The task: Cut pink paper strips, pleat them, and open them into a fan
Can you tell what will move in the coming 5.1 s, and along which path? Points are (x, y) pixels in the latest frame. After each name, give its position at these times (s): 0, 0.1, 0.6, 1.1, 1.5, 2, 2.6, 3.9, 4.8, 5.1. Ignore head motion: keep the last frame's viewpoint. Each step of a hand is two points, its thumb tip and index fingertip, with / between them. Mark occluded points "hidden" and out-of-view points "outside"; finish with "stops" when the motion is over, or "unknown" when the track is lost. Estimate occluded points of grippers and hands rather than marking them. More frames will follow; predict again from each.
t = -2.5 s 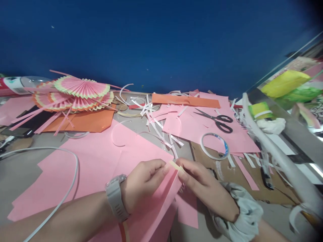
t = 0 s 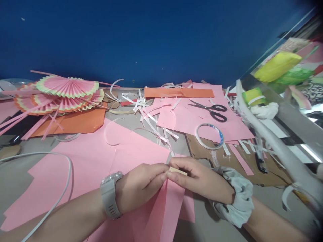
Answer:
folded pink paper strip with yellow and orange trim: (168, 207) (167, 207) (167, 204) (168, 204) (165, 206) (160, 206) (157, 202) (162, 202) stops
left hand: (167, 174)/(164, 185) (166, 173)/(164, 185) (166, 172)/(174, 182) (167, 172)/(169, 185) (171, 174)/(172, 187) (171, 169)/(159, 179) (165, 161)/(162, 175) (169, 167)/(161, 180) (175, 172)/(181, 201) (173, 175)/(179, 202)
right hand: (166, 174)/(184, 177) (166, 174)/(184, 177) (166, 168)/(181, 177) (168, 166)/(184, 176) (168, 168)/(185, 177) (171, 160)/(184, 172) (174, 156)/(187, 170) (172, 159)/(182, 170) (177, 151)/(182, 165) (173, 153)/(181, 167)

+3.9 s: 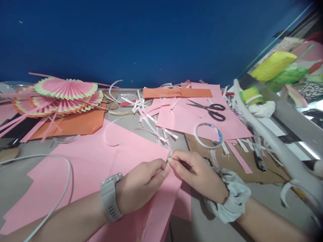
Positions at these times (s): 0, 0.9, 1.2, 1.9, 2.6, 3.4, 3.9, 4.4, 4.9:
left hand: (169, 167)/(161, 180) (175, 172)/(181, 201) (173, 175)/(179, 202) (171, 170)/(178, 204) (174, 169)/(179, 207) (171, 168)/(179, 208) (171, 169)/(179, 207) (172, 169)/(174, 210) (172, 169)/(175, 201)
right hand: (171, 159)/(182, 169) (177, 151)/(181, 164) (173, 153)/(180, 166) (175, 152)/(179, 166) (176, 153)/(179, 167) (174, 156)/(175, 165) (175, 154)/(179, 166) (170, 157)/(173, 166) (173, 154)/(175, 166)

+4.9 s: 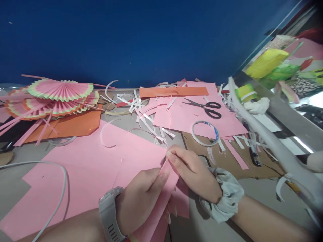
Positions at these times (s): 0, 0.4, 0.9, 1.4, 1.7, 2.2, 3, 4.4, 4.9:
folded pink paper strip with yellow and orange trim: (161, 197) (163, 194) (164, 192) (165, 189) (164, 189) (161, 185) (161, 181) (168, 187) (178, 171)
left hand: (168, 168)/(172, 200) (169, 168)/(178, 201) (170, 170)/(176, 194) (169, 171)/(177, 197) (168, 171)/(174, 200) (164, 165)/(176, 184) (165, 163)/(182, 186) (171, 171)/(183, 202) (169, 172)/(177, 193)
right hand: (169, 153)/(172, 165) (173, 151)/(174, 163) (178, 148)/(178, 159) (179, 147)/(179, 159) (176, 146)/(176, 156) (174, 147)/(187, 160) (166, 164)/(177, 191) (169, 162)/(176, 176) (181, 149)/(181, 158)

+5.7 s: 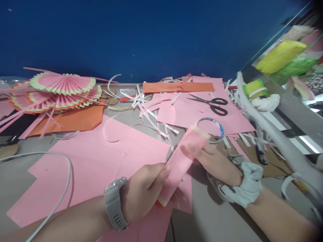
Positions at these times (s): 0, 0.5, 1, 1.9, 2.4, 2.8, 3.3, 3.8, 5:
folded pink paper strip with yellow and orange trim: (180, 163) (177, 157) (178, 158) (173, 152) (169, 149) (165, 145) (162, 143) (158, 142) (146, 138)
left hand: (172, 165)/(175, 198) (169, 160)/(183, 183) (171, 161)/(186, 184) (169, 157)/(178, 171) (163, 152)/(177, 163) (161, 151)/(176, 153) (158, 149)/(171, 150) (155, 146)/(166, 145) (149, 146)/(162, 141)
right hand: (181, 146)/(185, 159) (175, 155)/(183, 175) (171, 166)/(171, 185) (165, 173)/(174, 177) (161, 168)/(169, 165) (160, 169)/(158, 160) (159, 170)/(165, 160) (159, 172)/(165, 153) (160, 164)/(174, 178)

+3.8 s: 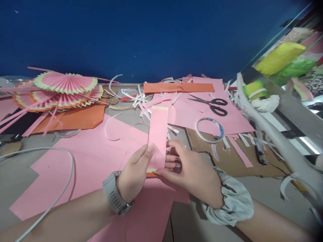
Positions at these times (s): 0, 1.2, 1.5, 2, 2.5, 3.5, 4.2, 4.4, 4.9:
folded pink paper strip with yellow and orange trim: (157, 141) (146, 136) (148, 135) (148, 138) (141, 140) (141, 144) (147, 144) (145, 144) (146, 141)
left hand: (154, 144)/(166, 144) (149, 143)/(161, 139) (148, 145)/(159, 137) (157, 154)/(168, 145) (161, 145)/(158, 132) (119, 108)/(115, 101) (121, 116)/(106, 100) (118, 115)/(104, 98) (150, 148)/(151, 127)
right hand: (158, 170)/(164, 151) (159, 162)/(173, 175) (154, 168)/(159, 178) (160, 169)/(160, 187) (161, 164)/(174, 180) (163, 157)/(177, 170) (172, 151)/(186, 162) (171, 151)/(184, 163) (173, 149)/(182, 164)

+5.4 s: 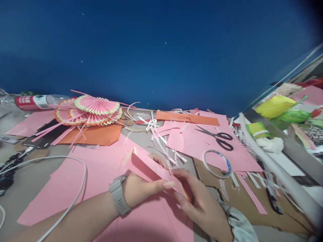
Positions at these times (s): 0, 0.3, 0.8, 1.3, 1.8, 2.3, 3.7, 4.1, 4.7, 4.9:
folded pink paper strip with yellow and orange trim: (157, 172) (157, 168) (157, 174) (159, 171) (162, 170) (169, 168) (172, 204) (164, 215) (164, 222) (171, 210)
left hand: (170, 182)/(166, 167) (169, 175)/(168, 162) (176, 190)/(175, 174) (159, 157)/(163, 159) (161, 157)/(165, 160) (154, 150)/(157, 151) (183, 194)/(183, 201) unknown
right hand: (177, 190)/(173, 172) (183, 182)/(180, 169) (174, 192)/(175, 191) (178, 180)/(174, 185) (174, 183)/(171, 179) (185, 172)/(185, 165) (178, 182)/(183, 163) (177, 194)/(181, 191) (185, 185)/(186, 194) (205, 165)/(200, 168)

